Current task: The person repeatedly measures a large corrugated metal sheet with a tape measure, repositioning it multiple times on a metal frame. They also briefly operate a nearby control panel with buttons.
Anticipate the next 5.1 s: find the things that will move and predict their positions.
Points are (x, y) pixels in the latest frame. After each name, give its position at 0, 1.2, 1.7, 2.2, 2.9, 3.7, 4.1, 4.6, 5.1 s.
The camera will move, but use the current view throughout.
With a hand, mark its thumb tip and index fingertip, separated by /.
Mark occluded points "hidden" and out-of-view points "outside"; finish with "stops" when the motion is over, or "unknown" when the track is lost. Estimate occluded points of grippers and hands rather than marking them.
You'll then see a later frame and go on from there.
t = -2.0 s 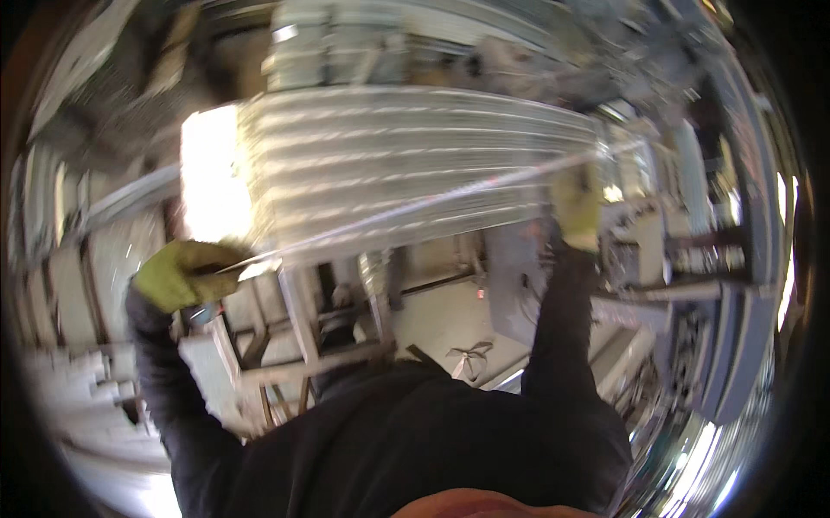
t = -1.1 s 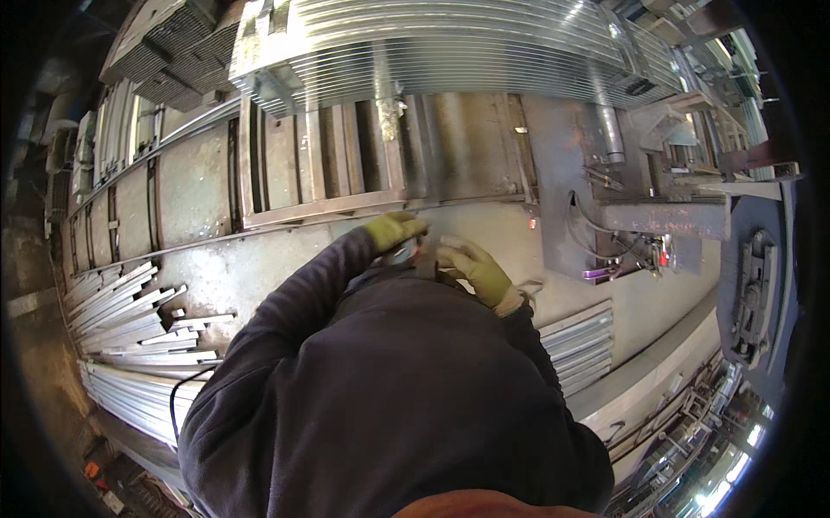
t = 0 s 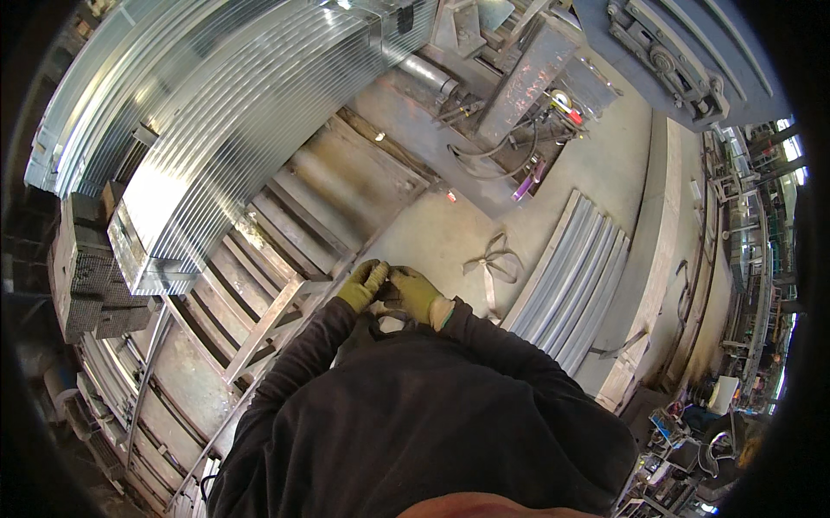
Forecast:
tape measure with white blade: (384, 285) (204, 287) (151, 301) (141, 298) (164, 314) stops
left hand: (385, 269)/(382, 263) (214, 288)/(216, 287) (171, 328)/(171, 324) (158, 319)/(161, 321) (147, 309)/(150, 308) (149, 309)/(152, 309) (151, 308)/(153, 307) stops
right hand: (390, 276)/(380, 274) (284, 178)/(279, 185) (363, 57)/(363, 66) (377, 55)/(385, 48) (397, 35)/(400, 40) stops

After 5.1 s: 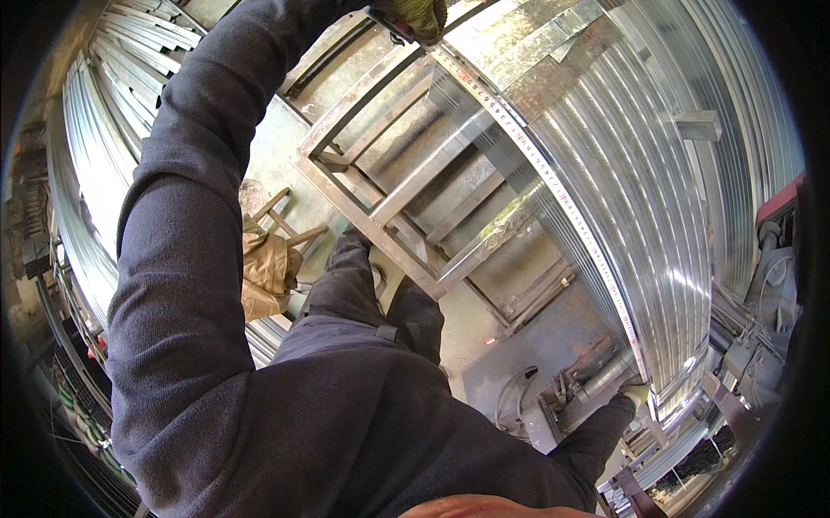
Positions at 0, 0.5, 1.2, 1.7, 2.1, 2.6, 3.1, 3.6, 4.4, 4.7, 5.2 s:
tape measure with white blade: (412, 32) (413, 33) (403, 85) (403, 85) (404, 78) (412, 80) (411, 81) (409, 82) (407, 89) (402, 86) (435, 102)
left hand: (425, 43)/(433, 41) (414, 45)/(427, 41) (362, 61)/(355, 67) (399, 81)/(396, 77) (409, 82)/(402, 77) (416, 83)/(411, 83) (418, 83)/(409, 82) (415, 84)/(409, 80) (395, 75)/(395, 69) (404, 77)/(421, 75) (438, 102)/(433, 100)
right hand: (645, 376)/(643, 370) (646, 376)/(644, 372) (616, 357)/(614, 350) (611, 339)/(607, 336) (602, 335)/(612, 343) (601, 331)/(610, 341) (596, 337)/(612, 341) (594, 330)/(607, 332) (587, 328)/(595, 331) (583, 328)/(588, 330) (571, 333)/(568, 329)

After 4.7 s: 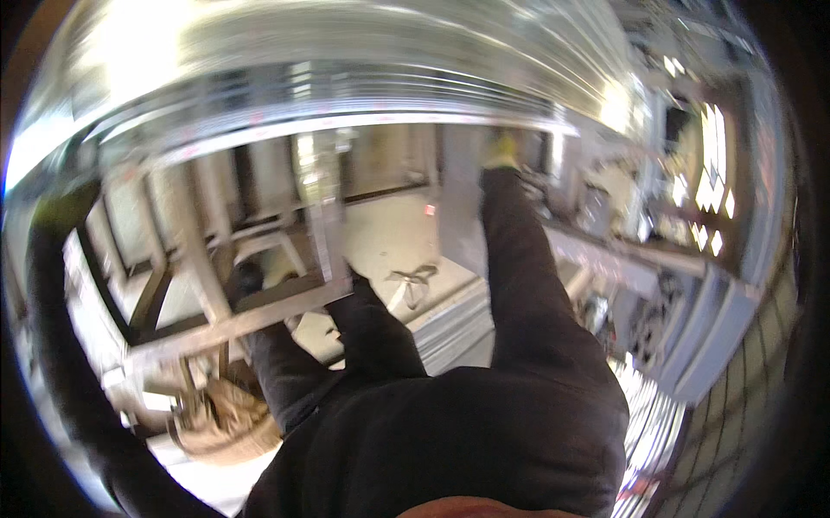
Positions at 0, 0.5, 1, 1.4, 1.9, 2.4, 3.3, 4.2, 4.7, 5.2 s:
tape measure with white blade: (88, 194) (116, 162) (117, 162) (118, 165) (129, 151) (122, 154) (89, 187) (110, 165) (127, 150) (131, 149)
left hand: (90, 174)/(95, 151) (115, 162)/(117, 161) (114, 163)/(116, 163) (111, 165)/(111, 165) (107, 165)/(106, 166) (104, 170)/(103, 168) (97, 172)/(89, 173) (102, 170)/(96, 174) (105, 168)/(105, 166) (108, 165)/(108, 166)
right hand: (491, 134)/(496, 130) (485, 150)/(478, 149) (473, 155)/(464, 153) (468, 136)/(451, 131) (457, 106)/(445, 104) (457, 105)/(453, 107) (428, 119)/(425, 121) (428, 116)/(423, 117) (453, 103)/(453, 112) (459, 105)/(450, 102)

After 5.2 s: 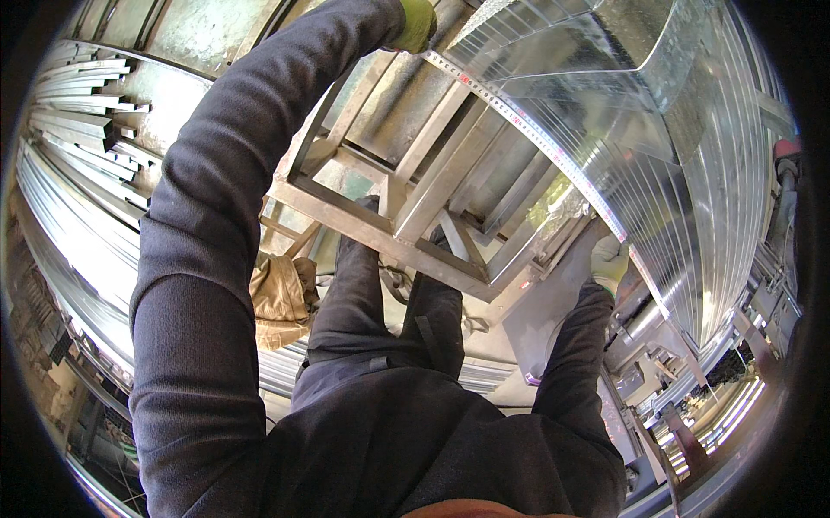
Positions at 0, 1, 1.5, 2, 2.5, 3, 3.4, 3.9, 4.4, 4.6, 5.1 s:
tape measure with white blade: (418, 48) (395, 44) (365, 26) outside outside outside outside outside outside stops
left hand: (415, 44)/(405, 42) (397, 45)/(383, 41) (347, 25)/(344, 22) outside outside outside outside outside outside stops
right hand: (626, 241)/(623, 234) (622, 244)/(615, 236) (634, 284)/(633, 272) (677, 302)/(677, 291) (676, 299)/(678, 287) (677, 298)/(678, 287) (653, 289)/(654, 288) (681, 299)/(681, 289) stops

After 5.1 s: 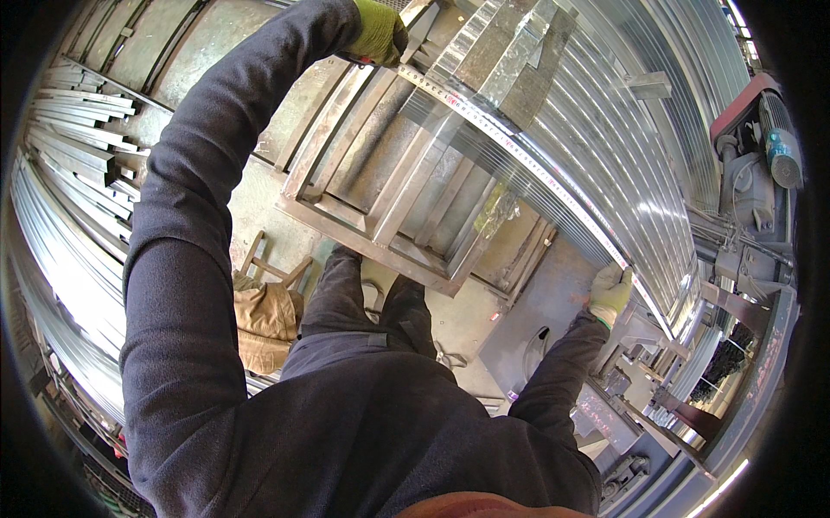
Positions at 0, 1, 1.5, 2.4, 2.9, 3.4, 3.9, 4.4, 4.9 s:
tape measure with white blade: (385, 60) (388, 59) (369, 62) (353, 266) (334, 316) (305, 281) (276, 235) (264, 215) (265, 215)
left hand: (391, 62)/(388, 57) (392, 62)/(385, 60) (368, 61)/(370, 58) (349, 256)/(348, 250) (355, 307)/(345, 305) (325, 274)/(337, 265) (269, 247)/(296, 232) (276, 228)/(280, 229) (277, 227)/(280, 226)
right hand: (628, 271)/(624, 265) (616, 268)/(620, 262) (623, 271)/(617, 267) (512, 289)/(498, 277) (411, 310)/(393, 308) (366, 286)/(358, 276) (320, 240)/(315, 235) (309, 218)/(305, 215) (312, 220)/(304, 224)

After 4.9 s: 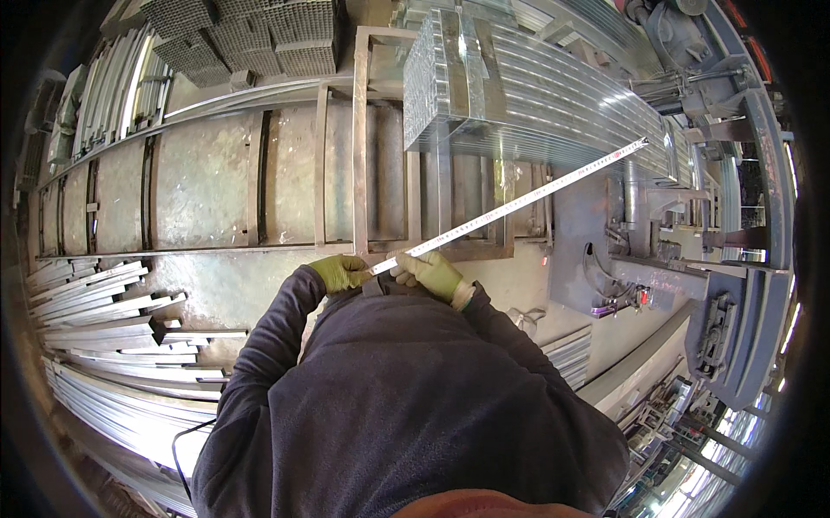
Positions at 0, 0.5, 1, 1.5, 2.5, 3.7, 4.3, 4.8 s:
tape measure with white blade: (359, 275) (368, 288) (347, 256) (235, 184) (259, 36) (307, 4) (324, 4) (326, 4)
left hand: (373, 278)/(370, 278) (377, 286)/(369, 287) (345, 252)/(339, 249) (242, 188)/(241, 188) (266, 42)/(263, 49) (314, 7)/(308, 13) (329, 7)/(323, 13) (333, 7)/(326, 12)
right hand: (400, 257)/(393, 264) (422, 259)/(410, 265) (513, 194)/(498, 194) (539, 158)/(524, 151) (542, 40)/(532, 45) (561, 46)/(555, 50) (567, 49)/(556, 54) (562, 50)/(560, 57)

